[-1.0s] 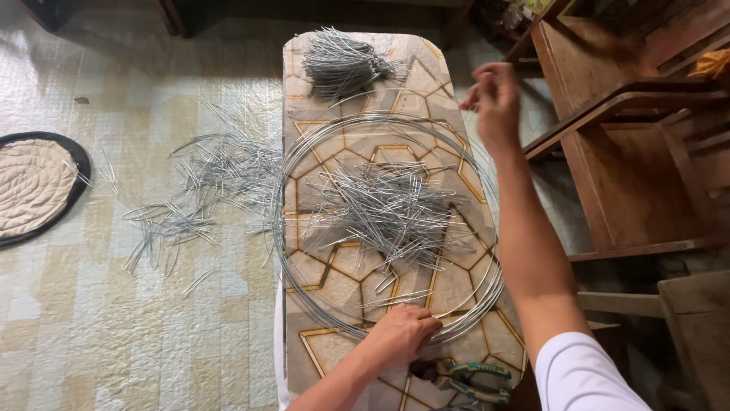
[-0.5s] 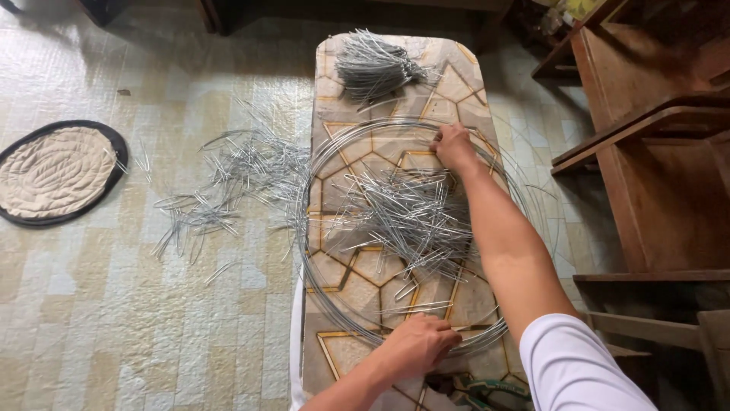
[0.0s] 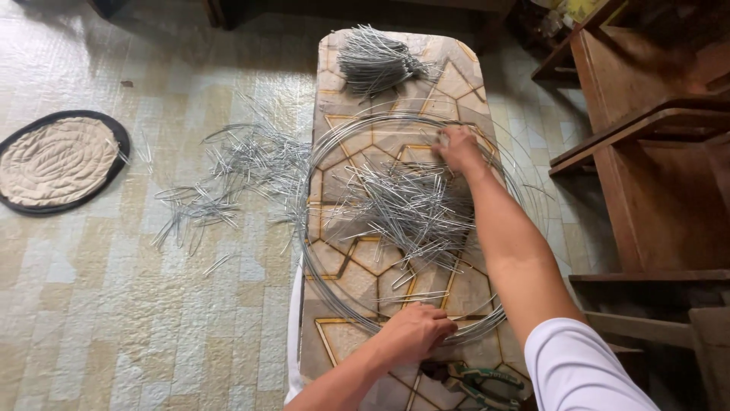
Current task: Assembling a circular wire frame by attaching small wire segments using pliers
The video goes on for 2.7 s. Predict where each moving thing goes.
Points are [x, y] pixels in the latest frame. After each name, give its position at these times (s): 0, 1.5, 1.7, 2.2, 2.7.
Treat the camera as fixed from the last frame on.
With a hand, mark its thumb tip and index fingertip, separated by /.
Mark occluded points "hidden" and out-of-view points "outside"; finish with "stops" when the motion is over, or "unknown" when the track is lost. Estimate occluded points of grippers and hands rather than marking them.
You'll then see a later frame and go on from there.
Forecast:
left hand: [451, 335]/[449, 332] [456, 339]/[453, 333] [452, 338]/[445, 338] [445, 334]/[437, 334] [428, 346]/[437, 349]
right hand: [433, 146]/[438, 130] [438, 132]/[440, 125] [388, 204]/[390, 194] [495, 328]/[503, 275] [514, 217]/[514, 221]

